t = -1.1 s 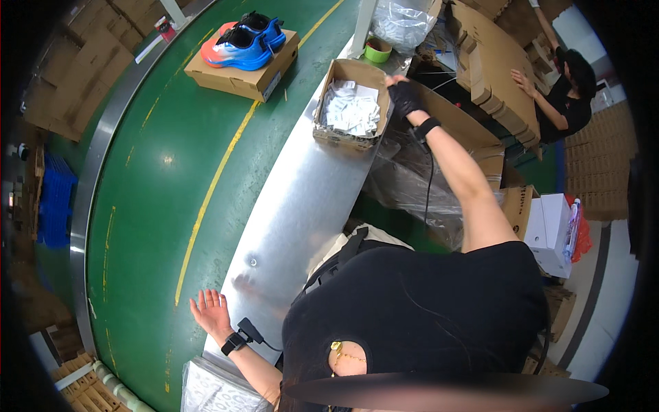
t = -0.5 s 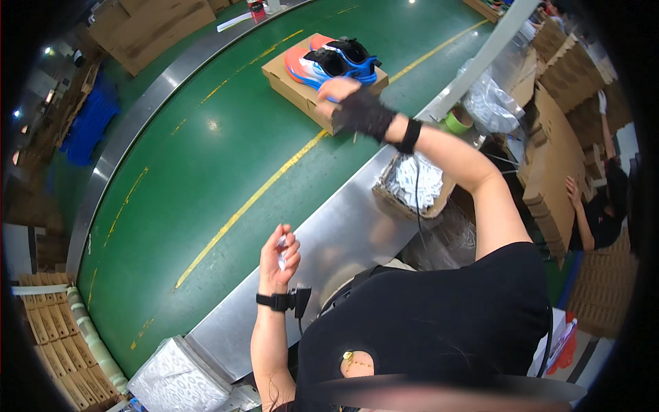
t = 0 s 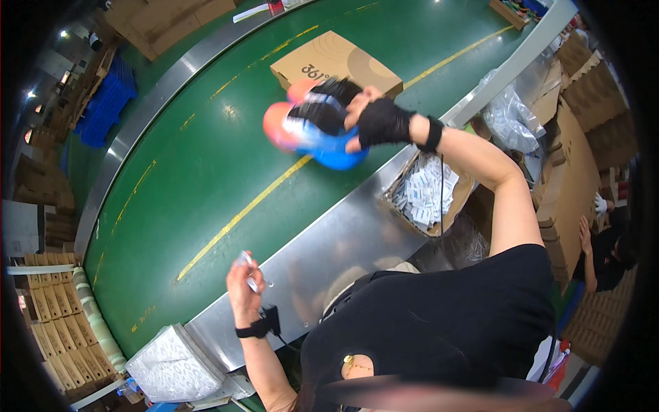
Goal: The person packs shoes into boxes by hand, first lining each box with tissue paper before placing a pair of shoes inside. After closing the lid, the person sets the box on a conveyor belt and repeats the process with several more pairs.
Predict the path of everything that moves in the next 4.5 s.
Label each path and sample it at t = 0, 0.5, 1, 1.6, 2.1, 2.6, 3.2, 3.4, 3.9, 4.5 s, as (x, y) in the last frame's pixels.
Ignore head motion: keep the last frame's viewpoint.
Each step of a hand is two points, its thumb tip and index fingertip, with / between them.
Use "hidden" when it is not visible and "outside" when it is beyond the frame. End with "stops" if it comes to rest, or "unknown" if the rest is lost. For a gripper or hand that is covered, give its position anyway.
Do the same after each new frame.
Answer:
blue and orange sneaker: (314, 136) (311, 290) stops
blue and orange sneaker: (324, 100) (292, 261) stops
brown cardboard shoe box: (338, 68) (338, 68) (301, 96) (249, 168) (252, 169) (245, 188) (215, 231) (215, 231) (207, 235) (207, 235)
small white desiccant packet: (245, 259) (280, 239) (260, 199) (230, 221) (203, 242) (215, 235) stops
small white desiccant packet: (252, 282) hidden hidden hidden hidden (212, 313) (238, 330) stops
left hand: (246, 262)/(250, 254) (277, 241)/(275, 240) (262, 202)/(262, 199) (251, 189)/(250, 187) (208, 251)/(197, 241) (213, 302)/(215, 304) (186, 366)/(184, 362) (186, 351)/(183, 346) (195, 370)/(191, 368) (188, 367)/(187, 367)
right hand: (354, 150)/(355, 131) (301, 248)/(296, 239) (297, 146)/(296, 119) (276, 201)/(260, 173) (333, 122)/(326, 110) (339, 130)/(336, 116) (292, 266)/(285, 258) (295, 263)/(282, 256) (236, 240)/(231, 239) (243, 253)/(243, 250)

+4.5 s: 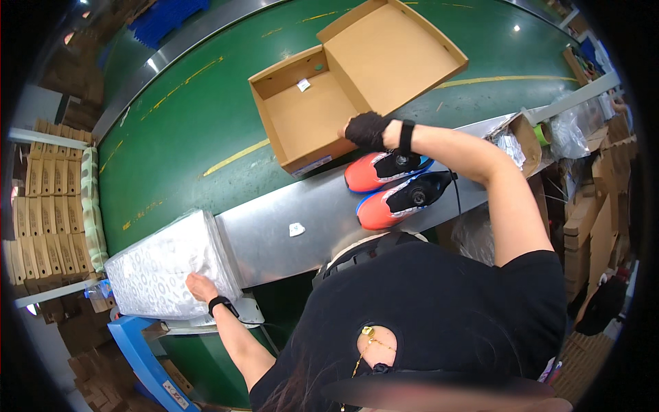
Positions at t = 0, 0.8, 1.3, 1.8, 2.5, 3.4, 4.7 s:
blue and orange sneaker: (404, 200) (404, 200) (404, 200) (404, 200) (307, 108) hidden hidden
blue and orange sneaker: (386, 169) (386, 169) (386, 169) (386, 169) (386, 169) (361, 158) (296, 102)
brown cardboard shoe box: (348, 93) (368, 83) (368, 83) (368, 83) (368, 83) (368, 83) (309, 85)
patterned white tissue paper sheet: (165, 268) (295, 75) (370, 75) (366, 71) (336, 66) (314, 87) (314, 87)
left hand: (192, 273)/(190, 274) (325, 63)/(302, 47) (254, 148)/(223, 145) (278, 139)/(277, 138) (273, 139)/(270, 132) (362, 175)/(349, 136) (252, 122)/(265, 124)
right hand: (353, 137)/(353, 135) (356, 57)/(360, 57) (497, 51)/(511, 59) (442, 208)/(438, 197) (321, 108)/(330, 108) (398, 164)/(379, 130) (351, 120)/(355, 104)

